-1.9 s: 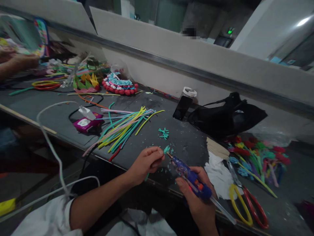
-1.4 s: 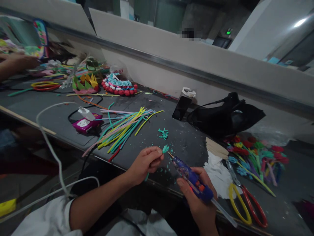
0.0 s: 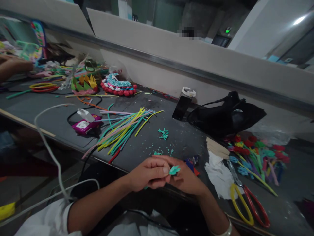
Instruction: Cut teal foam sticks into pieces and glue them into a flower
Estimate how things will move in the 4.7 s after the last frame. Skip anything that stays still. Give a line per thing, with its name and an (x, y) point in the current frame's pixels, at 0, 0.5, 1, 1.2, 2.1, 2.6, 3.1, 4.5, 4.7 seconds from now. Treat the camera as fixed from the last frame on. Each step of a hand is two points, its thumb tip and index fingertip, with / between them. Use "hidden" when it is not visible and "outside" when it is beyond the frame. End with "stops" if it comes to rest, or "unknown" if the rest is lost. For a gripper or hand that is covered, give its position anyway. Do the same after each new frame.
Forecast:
teal foam flower on a stem: (174, 170) (147, 133) (153, 126) (157, 122) (161, 135) (168, 144) (168, 145) (170, 148) (170, 148)
small teal foam piece: hidden hidden hidden hidden (173, 135) (171, 149) stops
left hand: (170, 169)/(166, 180) (147, 138)/(147, 145) (153, 129)/(155, 135) (158, 126)/(158, 131) (159, 137)/(158, 144) (165, 145)/(163, 153) (166, 146)/(163, 154) (169, 149)/(164, 156) (168, 149)/(164, 156)
right hand: (162, 175)/(154, 161) (223, 158)/(218, 166) (182, 153)/(180, 153) (178, 135)/(177, 139) (177, 136)/(173, 136) (175, 151)/(178, 145) (178, 151)/(175, 151) stops

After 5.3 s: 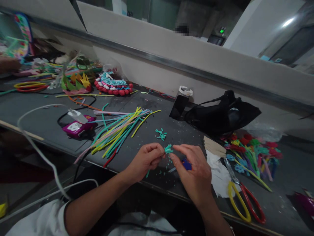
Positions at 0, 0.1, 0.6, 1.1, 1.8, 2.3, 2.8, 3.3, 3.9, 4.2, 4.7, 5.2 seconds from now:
blue hot glue gun: (186, 165) (186, 165) (186, 165) (186, 165) (186, 165) (186, 165) (186, 165) (186, 165) (186, 165) (186, 167) (210, 172) (198, 182)
teal foam flower on a stem: (168, 149) (168, 149) (168, 151) (169, 151) (171, 154) (168, 146) (162, 138) (162, 139) (162, 139) (165, 142) stops
left hand: (165, 149)/(162, 158) (165, 149)/(162, 158) (166, 152)/(161, 158) (167, 152)/(162, 158) (169, 156)/(164, 162) (166, 148)/(166, 157) (160, 140)/(161, 147) (162, 144)/(159, 148) (160, 141)/(161, 149) (163, 144)/(162, 152) stops
right hand: (173, 154)/(173, 148) (173, 154)/(173, 151) (175, 154)/(173, 156) (176, 156)/(177, 151) (176, 157)/(175, 158) (190, 158)/(189, 157) (190, 154)/(187, 153) (168, 134)/(170, 130) (181, 155)/(184, 149) (184, 169)/(195, 161) (205, 175)/(208, 162) (187, 178)/(184, 183)

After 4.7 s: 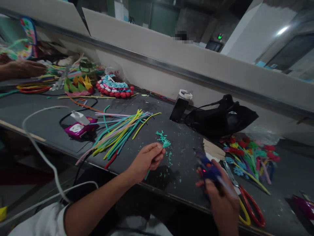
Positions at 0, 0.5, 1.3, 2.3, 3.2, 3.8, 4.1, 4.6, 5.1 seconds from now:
blue hot glue gun: (211, 173) (201, 180) (193, 178) (193, 177) (198, 177) (188, 169) (186, 169) (177, 165) (177, 165)
teal foam flower on a stem: (166, 144) (167, 146) (168, 148) (169, 148) (169, 149) (164, 141) (160, 137) stops
left hand: (164, 146)/(163, 154) (164, 148)/(163, 155) (165, 149)/(165, 157) (166, 149)/(165, 158) (167, 150)/(165, 158) (161, 146)/(160, 152) (157, 141)/(157, 148) stops
right hand: (205, 177)/(208, 165) (189, 180)/(185, 185) (180, 179)/(185, 184) (180, 178)/(187, 187) (183, 177)/(189, 185) (186, 172)/(190, 162) (182, 172)/(188, 162) (181, 142)/(180, 140) (161, 129)/(163, 126)

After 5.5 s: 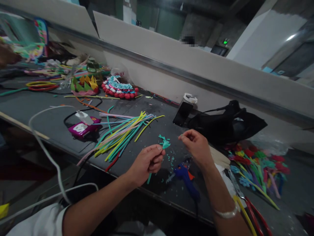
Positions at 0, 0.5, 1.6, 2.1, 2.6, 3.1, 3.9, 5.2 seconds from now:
teal foam flower on a stem: (166, 144) (171, 153) (173, 155) (173, 156) (174, 157) (174, 158) (176, 159) (171, 155)
small teal foam piece: (179, 138) (184, 159) (175, 158) (175, 158) hidden hidden hidden hidden
left hand: (163, 148)/(162, 155) (169, 154)/(167, 162) (170, 157)/(168, 165) (171, 158)/(169, 166) (172, 159)/(170, 167) (172, 161)/(170, 167) (173, 161)/(172, 168) (168, 155)/(163, 165)
right hand: (181, 136)/(181, 139) (187, 161)/(187, 157) (178, 159)/(177, 159) (178, 159)/(177, 160) (178, 161)/(178, 158) (178, 161)/(178, 162) (181, 164)/(180, 163) (194, 171)/(193, 184)

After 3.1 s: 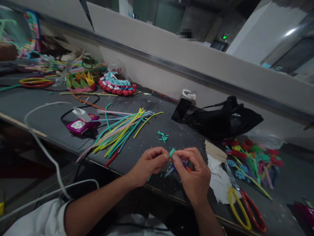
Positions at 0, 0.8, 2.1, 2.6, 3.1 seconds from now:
blue hot glue gun: (180, 166) (180, 166) (180, 166) (183, 170) (214, 175)
left hand: (170, 155)/(168, 162) (170, 155)/(169, 163) (166, 150)/(161, 159) (169, 152)/(169, 160) (169, 152)/(167, 159)
right hand: (176, 156)/(175, 157) (179, 158)/(177, 157) (191, 165)/(190, 177) (181, 174)/(188, 166) (212, 176)/(202, 170)

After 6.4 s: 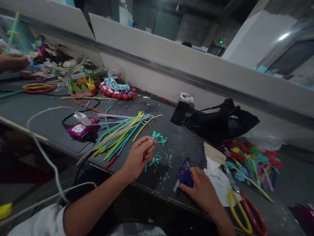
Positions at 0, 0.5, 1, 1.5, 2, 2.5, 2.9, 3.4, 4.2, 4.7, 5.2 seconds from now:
teal foam flower on a stem: (156, 136) (159, 139) (160, 141) (163, 144) (163, 146) (165, 147) (172, 158) (174, 162) (173, 161) (170, 154) (172, 157)
small teal foam piece: hidden hidden (172, 137) (166, 145) (166, 146) hidden hidden hidden hidden hidden hidden
left hand: (155, 141)/(154, 144) (157, 143)/(158, 147) (158, 146)/(158, 150) (161, 148)/(162, 153) (162, 150)/(162, 154) (162, 151)/(162, 155) (167, 161)/(166, 165) (170, 165)/(171, 169) (169, 165)/(168, 164) (168, 160)/(166, 162) (170, 164)/(168, 165)
right hand: (181, 182)/(188, 177) (171, 135)/(169, 136) (170, 135)/(172, 137) (169, 146)/(168, 148) (170, 145)/(169, 148) (173, 151)/(172, 147) (179, 167)/(178, 159) (182, 168)/(181, 167) (205, 174)/(202, 174) (218, 178)/(211, 195) (171, 165)/(170, 164)

